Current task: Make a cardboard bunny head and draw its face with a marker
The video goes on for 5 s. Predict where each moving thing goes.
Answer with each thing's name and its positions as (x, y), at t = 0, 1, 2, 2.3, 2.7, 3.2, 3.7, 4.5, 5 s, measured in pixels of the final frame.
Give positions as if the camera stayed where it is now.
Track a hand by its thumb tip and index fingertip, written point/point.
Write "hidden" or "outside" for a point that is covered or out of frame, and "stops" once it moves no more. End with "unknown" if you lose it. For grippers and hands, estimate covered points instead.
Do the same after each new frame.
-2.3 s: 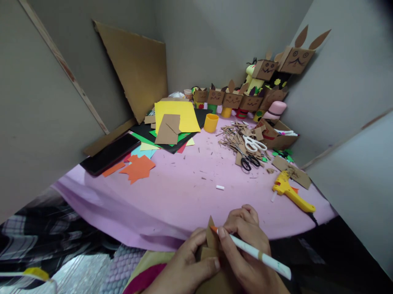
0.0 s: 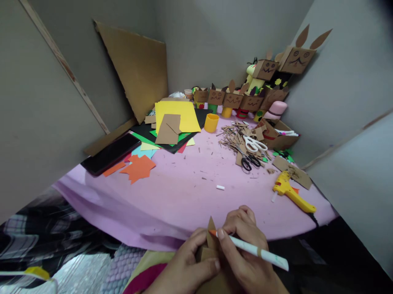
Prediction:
thin white marker with orange tip: (251, 249) (258, 268) (251, 257) (252, 256) (262, 266) (255, 262) (263, 255) (268, 274) (267, 274)
left hand: (220, 269)/(230, 237) (221, 266)/(227, 237) (220, 267)/(229, 238) (219, 271)/(228, 242) (222, 268)/(228, 239) (220, 268)/(229, 238) (223, 268)/(227, 242) (225, 264)/(226, 239) (224, 261)/(227, 239)
right hand: (225, 231)/(225, 245) (228, 248)/(232, 265) (222, 240)/(224, 251) (223, 236)/(224, 250) (229, 248)/(233, 262) (225, 247)/(227, 260) (232, 237)/(234, 251) (237, 252)/(242, 269) (237, 251)/(241, 267)

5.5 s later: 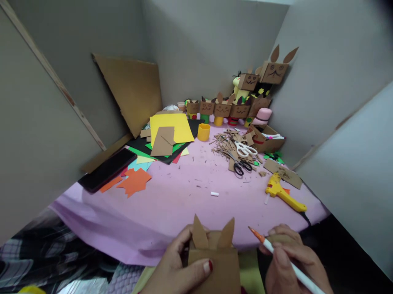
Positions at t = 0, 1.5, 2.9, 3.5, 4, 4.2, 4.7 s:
cardboard bunny head: (215, 263) (203, 154) (202, 154) (201, 155) (199, 151) stops
thin white marker with orange tip: (289, 264) (223, 160) (221, 161) (223, 162) (223, 162) (222, 164) (222, 166)
left hand: (211, 260)/(210, 232) (205, 154)/(191, 132) unknown
right hand: (275, 250)/(274, 252) (209, 162)/(216, 152) (209, 164)/(215, 152) (210, 162)/(214, 153) (211, 162)/(216, 153) (210, 165)/(214, 155) (212, 167)/(214, 156)

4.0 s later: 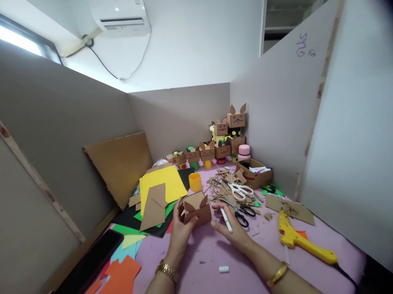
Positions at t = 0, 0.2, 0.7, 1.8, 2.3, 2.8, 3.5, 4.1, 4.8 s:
thin white marker with orange tip: (226, 219) (226, 222) (226, 224) (235, 211) (229, 218) (224, 219) (224, 218) (237, 209) (237, 210)
thin white marker cap: (224, 269) (224, 269) (224, 269) (208, 232) (210, 234) (211, 230) (214, 241) (218, 250) (224, 273)
left hand: (196, 213)/(181, 197) (196, 216)/(179, 197) (196, 215)/(180, 197) (211, 229)/(213, 230) (211, 227)/(215, 226) (209, 224)/(211, 226) (208, 224)/(209, 222) (227, 255)/(228, 255) (208, 231)/(201, 223)
right hand: (212, 223)/(215, 209) (212, 227)/(215, 211) (215, 228)/(214, 213) (226, 206)/(224, 215) (219, 217)/(222, 225) (212, 221)/(212, 229) (216, 210)/(215, 221) (229, 203)/(224, 207) (229, 204)/(224, 207)

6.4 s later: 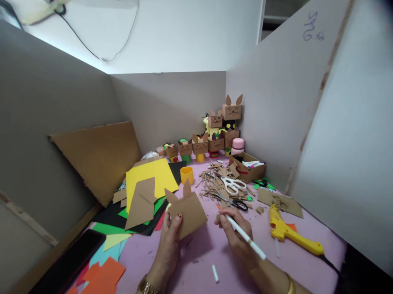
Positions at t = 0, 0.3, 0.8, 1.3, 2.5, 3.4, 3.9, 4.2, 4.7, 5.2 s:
cardboard bunny head: (187, 214) (179, 210) (179, 208) (187, 208) (184, 208) stops
thin white marker with orange tip: (242, 233) (223, 243) (220, 220) (217, 220) (224, 218) stops
thick white marker with dark tip: hidden hidden hidden hidden (244, 162) (231, 189) (221, 220) (226, 220) (230, 219) (253, 202)
wide white marker cap with dark end: hidden hidden hidden hidden hidden (205, 197) hidden hidden hidden (208, 243)
left hand: (179, 212)/(176, 202) (169, 209)/(169, 202) (171, 206)/(172, 200) (183, 206)/(172, 195) (177, 213)/(164, 199) (195, 233)/(187, 212) (210, 240)/(218, 248) (214, 238)/(218, 250) (218, 239)/(218, 256) (207, 242)/(204, 265)
right hand: (222, 217)/(219, 216) (207, 232)/(200, 233) (219, 210)/(211, 204) (215, 209)/(210, 206) (244, 163)/(246, 158) (253, 175)/(255, 185) (206, 218)/(211, 234) (212, 214)/(220, 227) (216, 214)/(224, 228) (238, 199)/(246, 213)

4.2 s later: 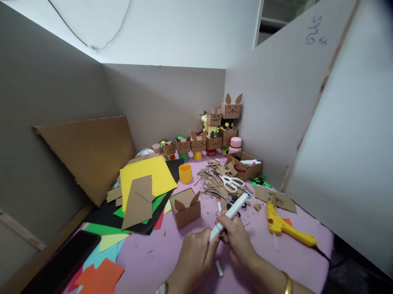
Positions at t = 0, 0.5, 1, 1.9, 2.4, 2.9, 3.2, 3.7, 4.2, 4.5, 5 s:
cardboard bunny head: (186, 209) (186, 209) (186, 209) (186, 209) (181, 216) hidden hidden hidden hidden hidden hidden
thick white marker with dark tip: (228, 216) (232, 216) (256, 199) (250, 205) (272, 218) hidden hidden hidden hidden hidden hidden
wide white marker cap with dark end: hidden hidden (211, 241) (204, 252) stops
left hand: (217, 235)/(220, 247) (221, 236)/(221, 253) (211, 239)/(208, 262) (180, 218)/(165, 204) (180, 229)/(168, 209) unknown
right hand: (215, 211)/(222, 224) (219, 211)/(227, 225) (241, 196)/(248, 210) (233, 202)/(236, 213) (247, 214)/(248, 227) unknown

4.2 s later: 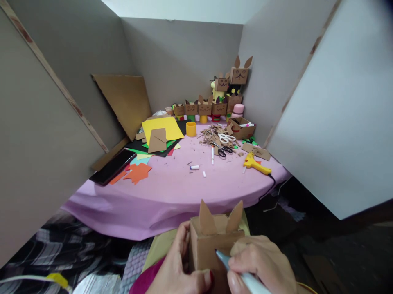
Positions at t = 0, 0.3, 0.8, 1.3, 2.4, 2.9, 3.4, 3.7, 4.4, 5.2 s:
thick white marker with dark tip: (246, 278) (245, 277) (245, 276) (244, 276) (244, 273) (244, 274) (243, 272) stops
right hand: (234, 267)/(233, 276) (233, 266)/(233, 274) (231, 264)/(232, 273) (232, 264)/(232, 276) (233, 261)/(232, 273) (234, 264)/(233, 276) (232, 261)/(230, 273) (234, 260)/(231, 271) (231, 259)/(230, 273) (231, 263)/(230, 276)

